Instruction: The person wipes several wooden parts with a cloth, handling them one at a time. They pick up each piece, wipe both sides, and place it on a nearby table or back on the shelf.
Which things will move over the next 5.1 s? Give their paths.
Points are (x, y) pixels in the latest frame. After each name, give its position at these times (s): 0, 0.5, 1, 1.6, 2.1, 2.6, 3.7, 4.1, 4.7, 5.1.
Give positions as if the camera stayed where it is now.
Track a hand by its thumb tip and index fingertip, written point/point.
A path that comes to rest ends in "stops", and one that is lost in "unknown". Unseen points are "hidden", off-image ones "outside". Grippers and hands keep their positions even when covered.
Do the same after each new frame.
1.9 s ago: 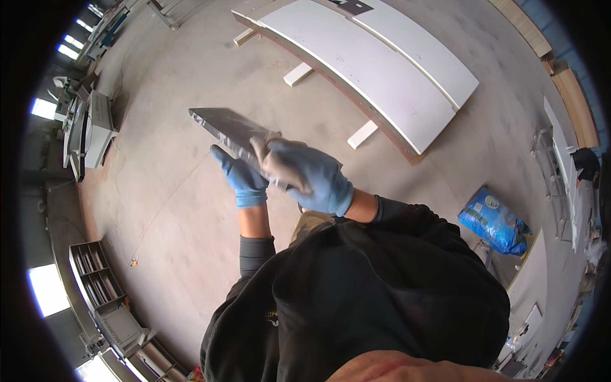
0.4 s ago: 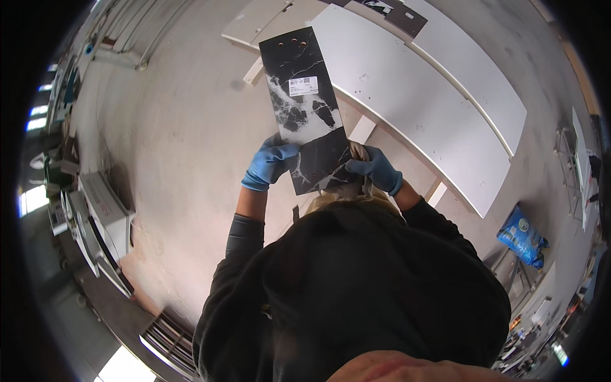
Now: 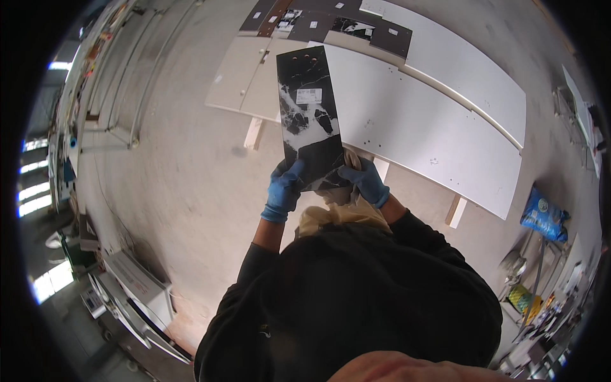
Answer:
black marble-patterned panel: (310, 115) (328, 37) (356, 29) (363, 35) (363, 37) (365, 37) stops
beige wiping cloth: (344, 179) (340, 157) (328, 168) hidden hidden hidden hidden hidden hidden (349, 166)
left hand: (298, 162)/(303, 153) (314, 57)/(316, 58) (346, 37)/(346, 40) (354, 42)/(353, 41) (358, 55)/(357, 41) (360, 55)/(358, 42) (361, 56)/(359, 42) (361, 56)/(360, 42) (339, 81)/(340, 70) (310, 144)/(310, 136)
right hand: (342, 171)/(339, 164) (347, 151)/(349, 154) (325, 168)/(328, 171) unknown

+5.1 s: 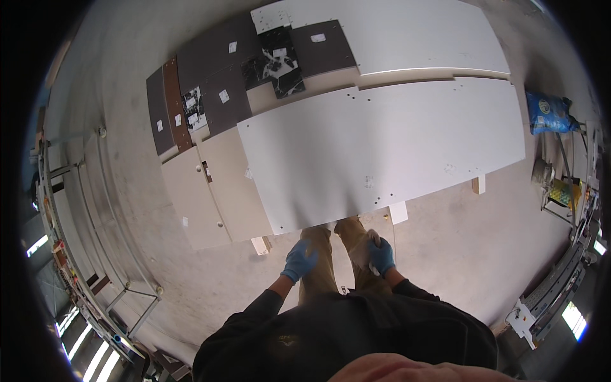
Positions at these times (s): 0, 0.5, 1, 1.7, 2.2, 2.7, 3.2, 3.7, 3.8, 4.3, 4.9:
beige wiping cloth: (366, 248) (380, 255) (395, 288) (504, 326) (544, 289) (557, 268) (567, 260) (571, 271) (571, 273) (576, 277) (580, 262)
left hand: (315, 252)/(309, 239) (354, 267)/(353, 251) (348, 282)/(345, 270) (503, 333)/(509, 316) (543, 290)/(543, 285) (559, 269)/(557, 265) (569, 261)/(567, 258) (572, 272)/(571, 269) (572, 273)/(571, 272) (576, 277)/(575, 275) (581, 263)/(580, 261)
right hand: (367, 242)/(369, 244) (395, 255)/(389, 246) (420, 302)/(419, 292) (508, 327)/(504, 323) (548, 293)/(547, 286) unknown

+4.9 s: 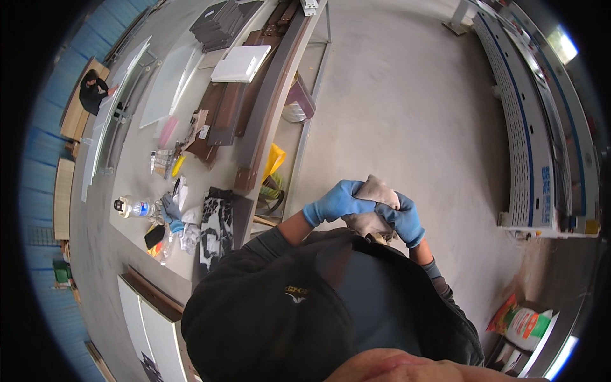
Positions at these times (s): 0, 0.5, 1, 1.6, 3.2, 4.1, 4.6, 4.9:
beige wiping cloth: (374, 203) (382, 104) (357, 46) (342, 7) outside (283, 6) outside outside
left hand: (373, 204)/(374, 198) (383, 95)/(383, 94) (337, 28)/(337, 27) outside outside outside/(271, 2) outside outside
right hand: (378, 206)/(377, 197) (388, 100)/(381, 97) (363, 37)/(358, 38) outside outside outside/(276, 3) outside outside

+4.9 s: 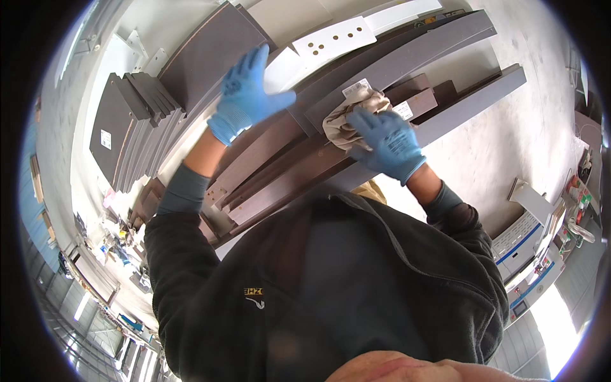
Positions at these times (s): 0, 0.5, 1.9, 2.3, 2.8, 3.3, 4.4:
beige wiping cloth: (353, 118) (365, 124) (365, 124) (365, 124) (351, 112) (343, 156) (458, 220)
long narrow white strip: (304, 73) (304, 73) (290, 72) (298, 63) (280, 85) (386, 120) (474, 171)
short plain white board: (279, 73) (264, 82) (209, 63) stops
short white board with drilled holes: (334, 41) (329, 44) (297, 16) stops
left hand: (288, 88)/(264, 43) (281, 88)/(266, 52) (248, 92)/(232, 67) (257, 107)/(248, 83) (263, 142)/(270, 128) (326, 198)/(331, 174) (424, 241)/(420, 219)
right hand: (357, 146)/(353, 114) (344, 49)/(326, 21) (330, 57)/(315, 34) (327, 63)/(316, 38) (349, 126)/(345, 105) (317, 186)/(316, 161) (446, 235)/(460, 204)

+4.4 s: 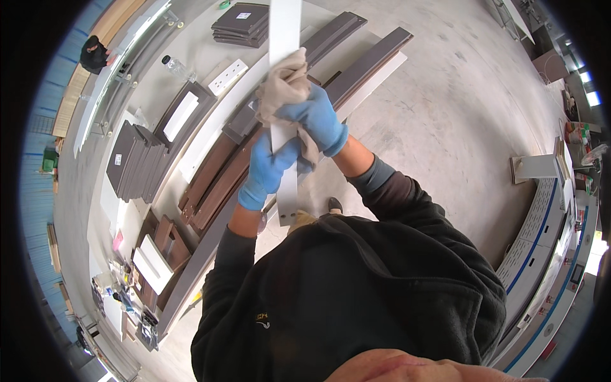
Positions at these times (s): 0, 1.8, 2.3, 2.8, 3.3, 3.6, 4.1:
beige wiping cloth: (285, 94) (198, 370) outside (155, 376) (136, 359) (128, 345) (105, 311)
long narrow white strip: (284, 67) outside outside outside (145, 376) (127, 358) (105, 327)
left hand: (296, 142)/(295, 135) outside outside outside (147, 380)/(149, 378) (126, 359)/(128, 357) (106, 329)/(108, 327)
right hand: (276, 104)/(278, 84) (204, 373)/(195, 372) outside (155, 378)/(155, 376) (133, 359)/(133, 357) (124, 343)/(125, 343) (102, 309)/(103, 309)

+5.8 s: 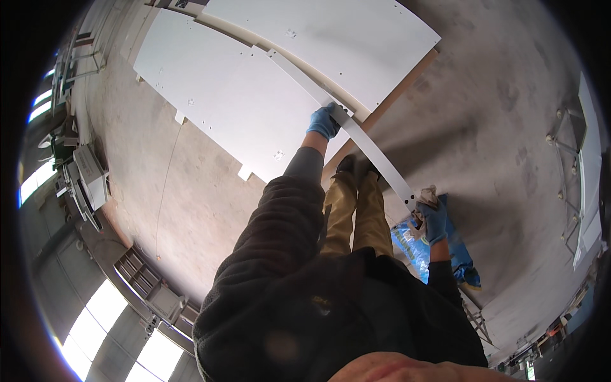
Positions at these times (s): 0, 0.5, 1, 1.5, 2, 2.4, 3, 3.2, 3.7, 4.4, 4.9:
beige wiping cloth: (424, 208) (406, 256) (376, 342) outside (277, 376) (259, 367) (275, 380) outside outside outside outside
long narrow white strip: (344, 118) (368, 148) (417, 200) (369, 353) outside outside outside outside outside outside outside
left hand: (331, 105)/(335, 103) (353, 114)/(362, 117) (442, 183)/(447, 183) (371, 357)/(377, 354) outside/(334, 381) outside outside outside outside outside outside
right hand: (419, 203)/(423, 198) (403, 249)/(407, 246) (378, 343)/(393, 337) outside (277, 381)/(283, 378) (257, 372)/(261, 369) outside/(279, 381) outside outside outside outside

